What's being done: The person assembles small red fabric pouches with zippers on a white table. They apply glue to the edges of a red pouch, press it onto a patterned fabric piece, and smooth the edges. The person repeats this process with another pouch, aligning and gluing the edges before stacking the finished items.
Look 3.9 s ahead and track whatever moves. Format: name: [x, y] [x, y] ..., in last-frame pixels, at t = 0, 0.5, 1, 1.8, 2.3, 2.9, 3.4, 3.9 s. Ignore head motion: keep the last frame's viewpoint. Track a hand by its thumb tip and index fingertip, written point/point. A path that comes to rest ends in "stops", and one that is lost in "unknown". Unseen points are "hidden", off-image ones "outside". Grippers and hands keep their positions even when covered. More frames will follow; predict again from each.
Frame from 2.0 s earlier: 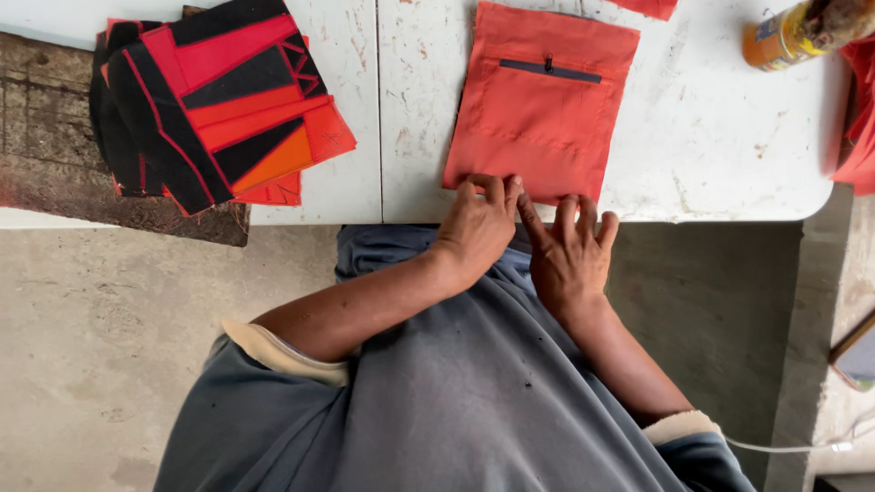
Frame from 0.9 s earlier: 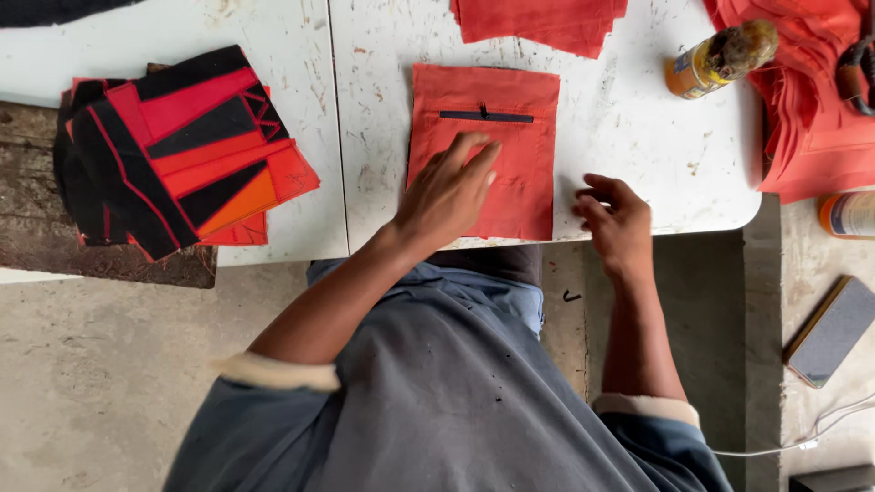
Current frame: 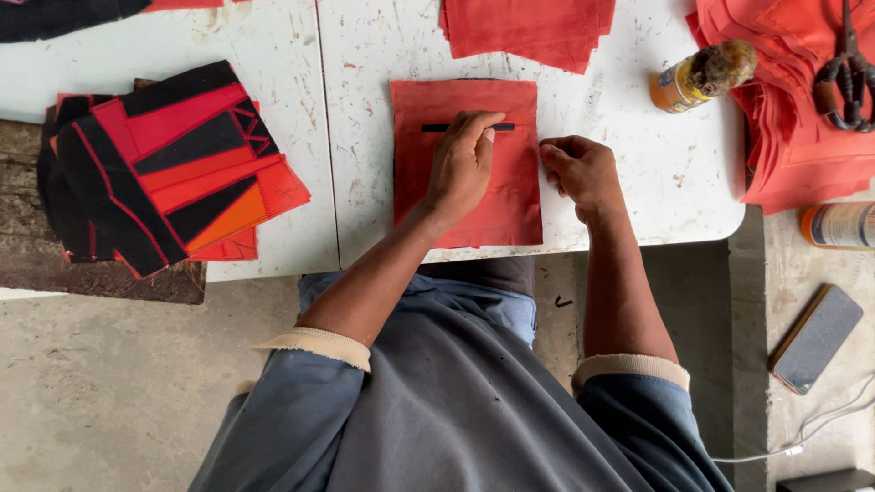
left hand: [492, 128]/[499, 113] [502, 130]/[515, 105] [506, 145]/[511, 109] [518, 160]/[530, 121] [525, 167]/[528, 120] [526, 170]/[529, 120] [526, 178]/[522, 124] [526, 160]/[527, 116]
right hand: [544, 148]/[542, 150] [532, 150]/[549, 138] [532, 140]/[536, 144] [530, 165]/[544, 154] [528, 187]/[538, 186] [535, 215]/[551, 210] [537, 228]/[545, 214] [531, 211]/[535, 205]

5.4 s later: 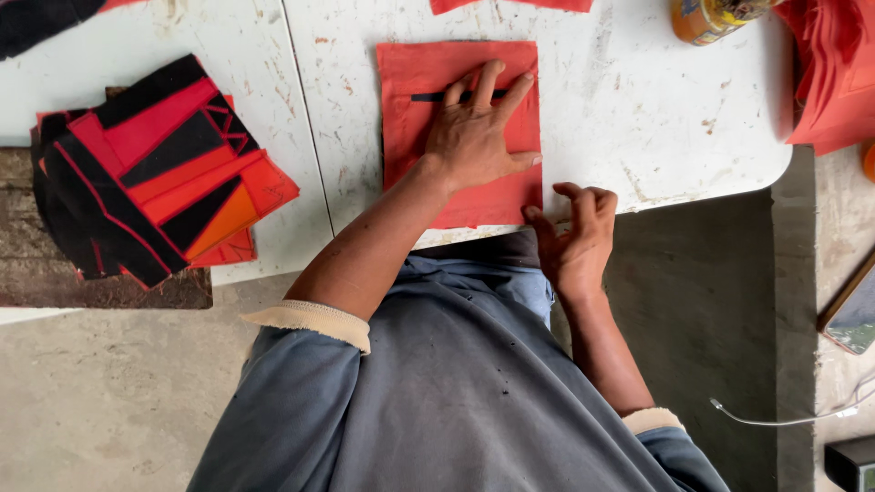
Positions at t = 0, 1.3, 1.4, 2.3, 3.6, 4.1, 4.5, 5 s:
red zippered fabric pouch: [461, 134] [474, 114] [473, 111] [479, 106] [470, 110] stops
left hand: [535, 162]/[525, 73] [390, 165]/[374, 187] [395, 168]/[379, 186] [409, 150]/[402, 155] [394, 180]/[392, 202] [395, 188]/[392, 212] [393, 190]/[389, 212] [389, 189]/[383, 210]
right hand: [530, 212]/[557, 185] [468, 145]/[478, 91] [461, 130]/[463, 79] [440, 121]/[433, 66] [431, 113]/[412, 56] [403, 114]/[422, 72] [397, 149]/[407, 67] [390, 168]/[404, 66]

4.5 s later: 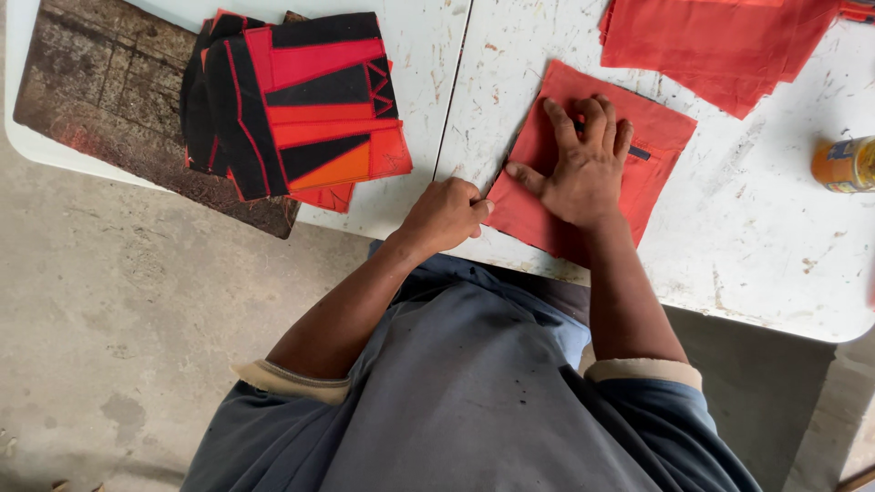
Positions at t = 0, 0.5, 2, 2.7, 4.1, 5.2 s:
red zippered fabric pouch: [589, 164] [586, 165] [593, 162] [590, 167] [576, 175] [590, 164]
glue-crusted bottle with yellow label: [848, 165] [848, 165] [848, 165] [848, 165] [848, 165] [736, 88]
left hand: [488, 204]/[472, 222] [483, 202]/[467, 218] [501, 194]/[513, 172] [556, 196]/[550, 138] [598, 156]/[606, 84] [585, 198]/[606, 112]
right hand: [507, 169]/[551, 102] [494, 183]/[548, 99] [564, 141]/[564, 96] [596, 258]/[604, 229] [567, 199]/[623, 161] [675, 108]/[762, 60]

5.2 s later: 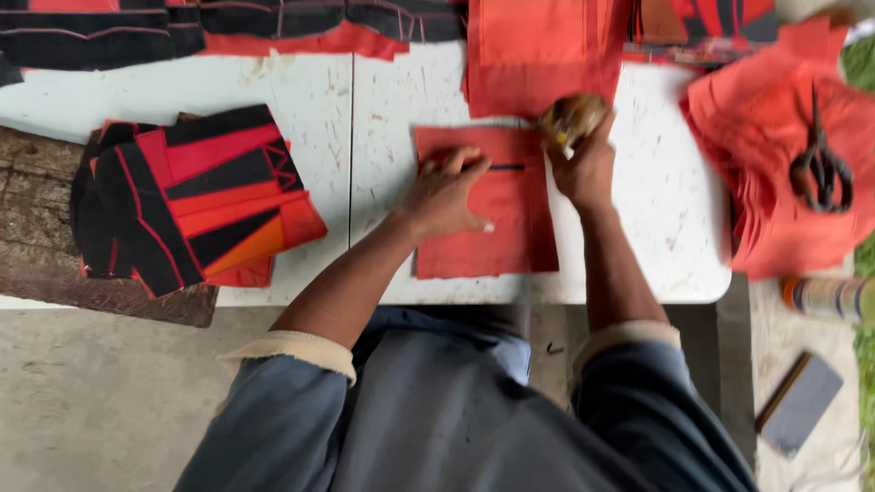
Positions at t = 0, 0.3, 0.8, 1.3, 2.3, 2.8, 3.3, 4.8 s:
red zippered fabric pouch: [484, 201] [485, 204] [489, 205] [490, 205] [490, 204] [487, 204] [490, 202] [429, 190]
glue-crusted bottle with yellow label: [570, 124] [570, 164] [572, 281] [573, 227] [582, 183] [567, 295] [564, 154] [523, 232]
left hand: [488, 231]/[485, 158] [491, 235]/[486, 160] [501, 243]/[501, 165] [502, 247]/[503, 168] [501, 243]/[500, 162] [499, 245]/[497, 166] [498, 242]/[498, 163] [459, 239]/[456, 156]
right hand: [535, 146]/[581, 102] [546, 178]/[590, 136] [548, 285]/[590, 248] [544, 233]/[584, 193] [549, 195]/[593, 154] [541, 295]/[591, 260] [537, 171]/[589, 124] [494, 238]/[541, 201]

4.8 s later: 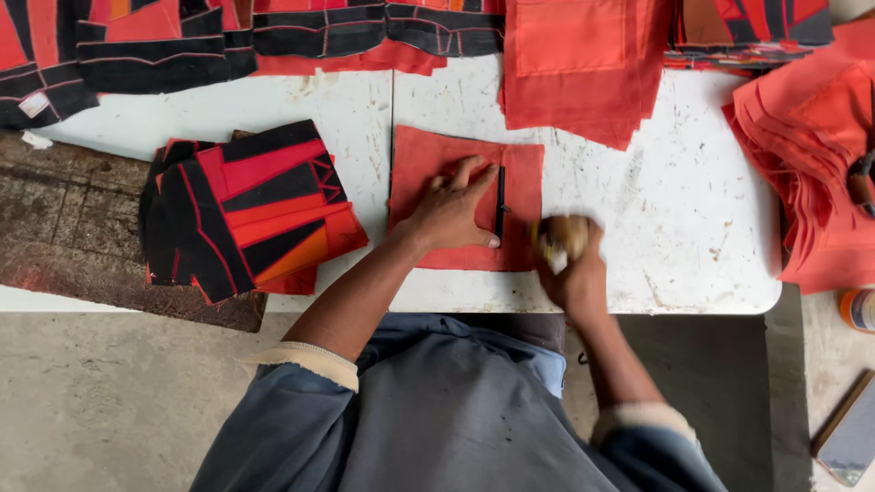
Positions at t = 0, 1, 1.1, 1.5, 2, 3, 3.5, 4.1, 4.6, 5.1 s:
red zippered fabric pouch: [466, 200] [490, 193] [488, 192] [488, 206] [480, 225] [480, 225] [533, 215] stops
glue-crusted bottle with yellow label: [559, 241] [568, 224] [565, 165] [570, 253] [602, 284] [599, 282] [639, 286] [606, 165] [606, 178] [632, 232]
red lining piece with patch pocket: [574, 49] [574, 49] [574, 49] [574, 49] [568, 67] [593, 20] [585, 52] stops
left hand: [494, 247]/[491, 165] [519, 239]/[510, 158] [518, 239]/[509, 159] [500, 248]/[524, 194] [509, 84]/[475, 74] [559, 129]/[547, 55] [545, 246]/[551, 183] [550, 256]/[551, 166] stops
right hand: [530, 247]/[579, 210] [545, 231]/[593, 191] [539, 178]/[587, 137] [546, 259]/[593, 224] [577, 296]/[626, 267] [572, 294]/[618, 267] [606, 292]/[672, 268] [588, 163]/[638, 122] [595, 182]/[636, 143] [601, 245]/[652, 208]

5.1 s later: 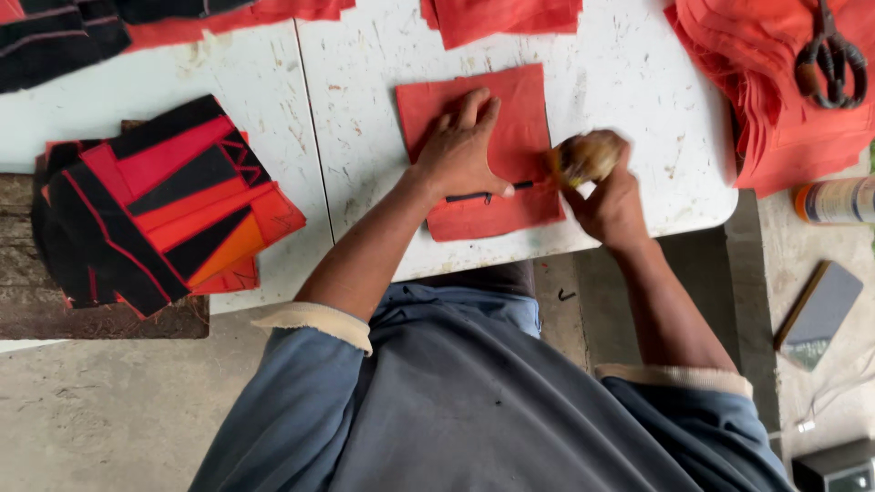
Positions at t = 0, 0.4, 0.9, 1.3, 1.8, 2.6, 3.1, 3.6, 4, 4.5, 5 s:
red zippered fabric pouch: [481, 153] [479, 153] [481, 154] [483, 153] [480, 158] [420, 153] [423, 167] [423, 162] [427, 162] stops
glue-crusted bottle with yellow label: [582, 160] [578, 218] [599, 201] [593, 174] [578, 146] [492, 146] [424, 33] [443, 82] [491, 76] [511, 115] [563, 147]
left hand: [506, 196]/[491, 99] [508, 197]/[492, 99] [507, 201]/[491, 90] [505, 204]/[489, 94] [504, 205]/[492, 114] [465, 229]/[474, 191] [469, 238]/[472, 184] [473, 237]/[475, 182] [475, 237]/[477, 181] [477, 237]/[478, 184] [483, 229]/[483, 176]
right hand: [554, 179]/[599, 130] [558, 223]/[608, 185] [561, 219]/[617, 183] [559, 194]/[610, 153] [548, 166]/[593, 121] [484, 168]/[501, 111] [412, 66]/outside [443, 92]/[459, 25] [473, 104]/[503, 42] [500, 128]/[523, 78] [534, 171]/[566, 119]

